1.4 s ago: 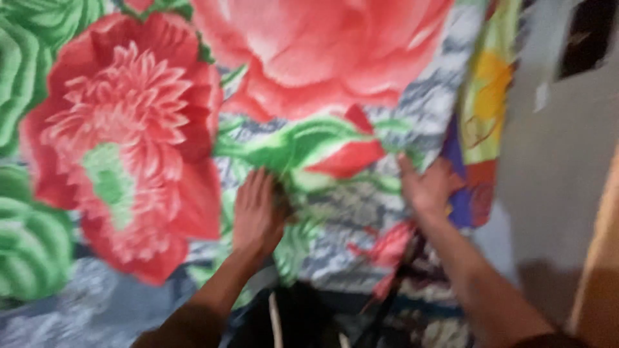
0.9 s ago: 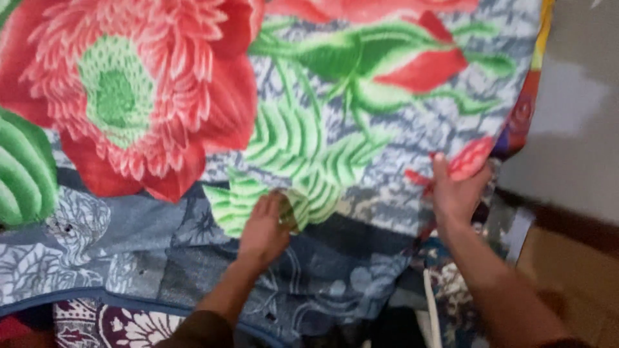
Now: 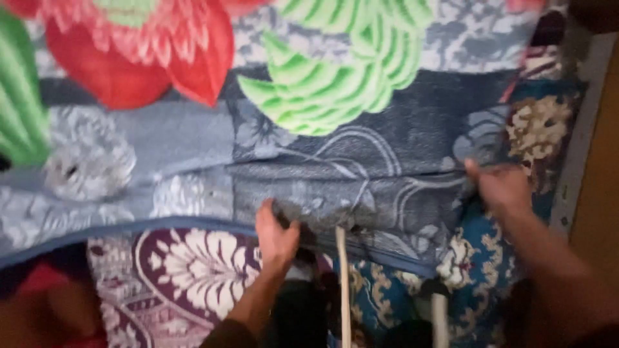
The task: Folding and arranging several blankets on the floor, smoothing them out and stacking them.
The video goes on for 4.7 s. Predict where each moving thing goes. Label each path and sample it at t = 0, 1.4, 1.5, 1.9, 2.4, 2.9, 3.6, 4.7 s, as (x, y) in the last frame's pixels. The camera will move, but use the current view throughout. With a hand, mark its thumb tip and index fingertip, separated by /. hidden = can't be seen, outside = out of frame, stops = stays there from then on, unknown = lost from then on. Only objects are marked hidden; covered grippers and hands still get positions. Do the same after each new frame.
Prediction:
blue-gray blanket with red flowers: (251, 87) (273, 130) (276, 129) (258, 114) (226, 94) (227, 130) (254, 88) outside
olive green blanket with gold pattern: hidden hidden hidden hidden hidden hidden (222, 204) outside
left hand: (290, 219)/(268, 195) (316, 261)/(315, 256) (337, 255)/(338, 253) (325, 216)/(321, 198) (223, 218)/(207, 220) (154, 202)/(144, 205) (198, 194)/(199, 198) outside
right hand: (470, 165)/(486, 173) (423, 262)/(444, 246) (433, 237)/(464, 222) (456, 212)/(478, 223) (334, 246)/(342, 220) (222, 246)/(229, 200) (249, 185)/(248, 175) outside

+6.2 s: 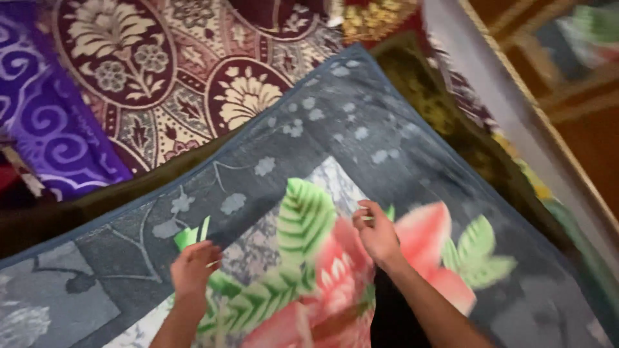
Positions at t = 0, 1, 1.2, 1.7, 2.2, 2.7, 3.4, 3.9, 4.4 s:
blue-gray blanket with red flowers: (319, 251) (321, 147) (314, 155) (330, 175) (363, 270) (368, 263) (388, 262) (403, 262) (423, 259)
left hand: (204, 248)/(209, 244) (277, 124)/(257, 121) (272, 129)/(255, 126) (296, 155)/(293, 147) (394, 236)/(391, 239) (381, 275)/(375, 265) (364, 296)/(365, 298) (407, 307)/(401, 309) (410, 254)/(404, 239)
right hand: (359, 221)/(357, 205) (346, 158)/(345, 117) (349, 135)/(344, 113) (342, 148)/(345, 113) (406, 186)/(409, 171) (375, 207)/(383, 185) (471, 211)/(469, 210) (484, 233)/(486, 228) (506, 232)/(507, 229)

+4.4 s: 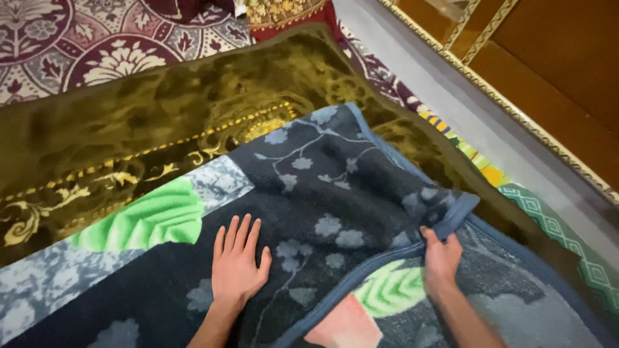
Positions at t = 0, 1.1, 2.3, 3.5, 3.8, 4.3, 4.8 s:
blue-gray blanket with red flowers: (290, 261) (159, 314) (159, 314) outside outside outside hidden
left hand: (266, 249)/(257, 221) (238, 271)/(239, 259) outside unknown
right hand: (425, 222)/(431, 223) (230, 244)/(218, 245) outside outside outside outside outside

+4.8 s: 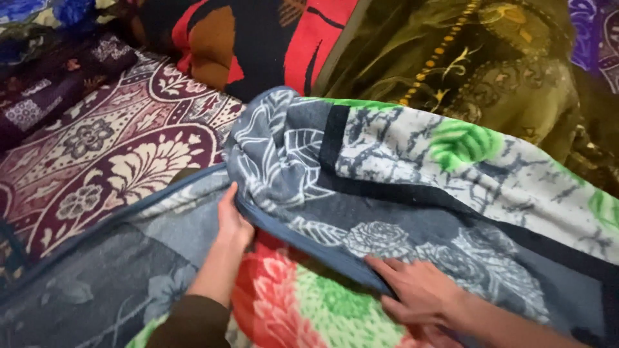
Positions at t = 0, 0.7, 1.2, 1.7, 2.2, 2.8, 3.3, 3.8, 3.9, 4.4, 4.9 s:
blue-gray blanket with red flowers: (348, 237) (354, 258) (349, 268) (387, 271) (387, 271) (387, 271) (293, 174) (279, 160) (277, 162) (270, 187) (303, 227)
left hand: (236, 183)/(241, 179) (162, 214)/(136, 202) (175, 243)/(157, 240) outside/(407, 342) outside (265, 206)/(266, 206) (254, 120)/(251, 125) (225, 106)/(217, 111) (225, 109)/(212, 118) (185, 161)/(170, 172) (169, 201)/(152, 190)
right hand: (386, 296)/(367, 256) (372, 311)/(342, 282) (365, 338)/(333, 303) outside/(446, 338) outside (342, 219)/(337, 205) (308, 183)/(314, 161) (308, 181)/(313, 165) (307, 181)/(310, 160) (309, 183)/(311, 162) (329, 226)/(325, 203)

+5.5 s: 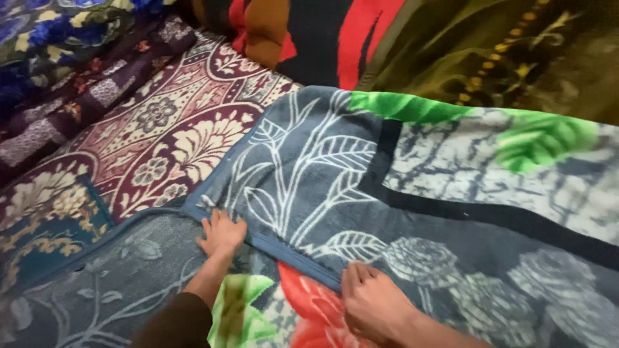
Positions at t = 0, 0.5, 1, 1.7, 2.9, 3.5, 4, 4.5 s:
olive green blanket with gold pattern: (503, 63) (503, 63) (503, 63) (503, 63) (503, 63) (503, 63) (503, 63) outside
left hand: (242, 217)/(229, 207) outside outside outside outside outside outside outside
right hand: (350, 302)/(349, 286) outside outside outside unknown

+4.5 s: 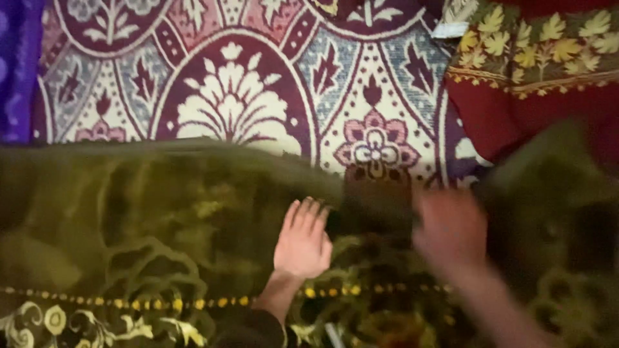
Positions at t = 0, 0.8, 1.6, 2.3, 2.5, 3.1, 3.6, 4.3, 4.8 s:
olive green blanket with gold pattern: (300, 251) (280, 257) outside outside outside (257, 134) (257, 134) (257, 134) outside
left hand: (333, 237)/(331, 206) (166, 238)/(158, 240) outside outside outside outside outside outside outside
right hand: (426, 227)/(428, 222) (408, 298)/(407, 285) outside outside outside outside outside outside outside

